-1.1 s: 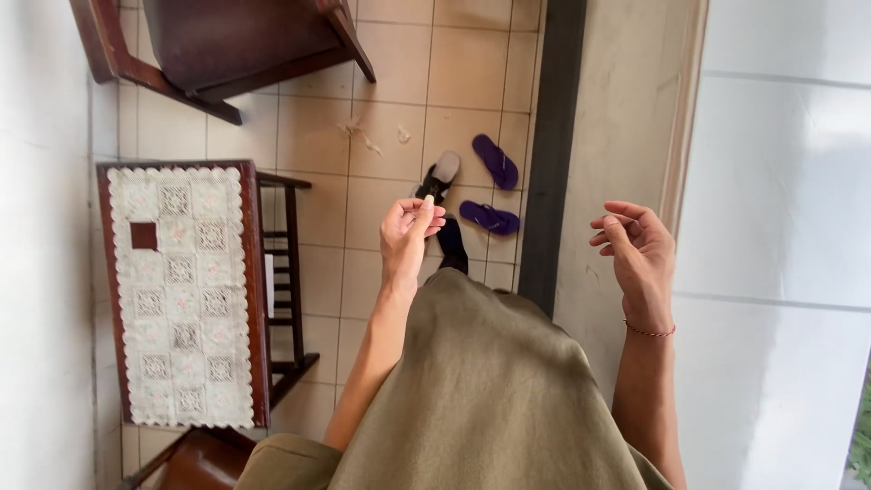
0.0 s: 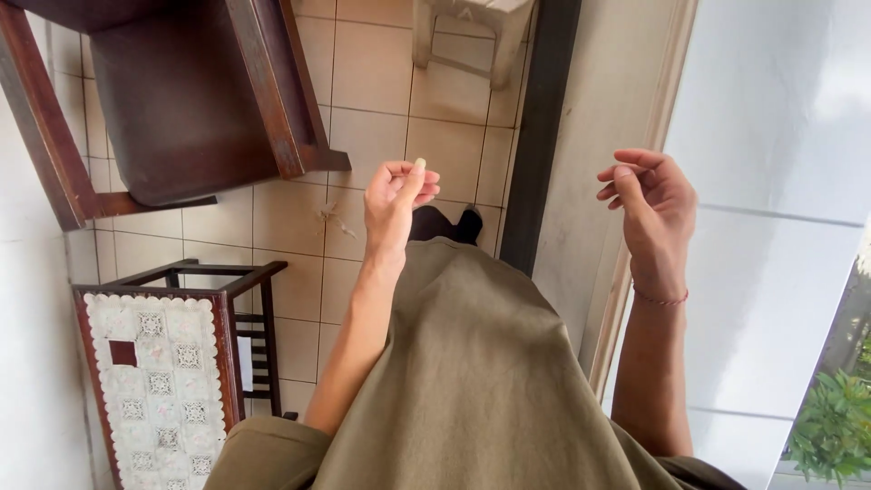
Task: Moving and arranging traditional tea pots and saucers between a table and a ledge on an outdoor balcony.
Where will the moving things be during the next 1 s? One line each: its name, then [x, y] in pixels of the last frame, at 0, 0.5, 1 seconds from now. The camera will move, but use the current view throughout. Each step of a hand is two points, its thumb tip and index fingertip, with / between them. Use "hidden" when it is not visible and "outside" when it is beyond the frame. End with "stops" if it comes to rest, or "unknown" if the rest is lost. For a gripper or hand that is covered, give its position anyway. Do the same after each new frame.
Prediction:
left hand: [420, 162]/[422, 168] outside/[411, 1] outside
right hand: [624, 168]/[617, 158] outside outside

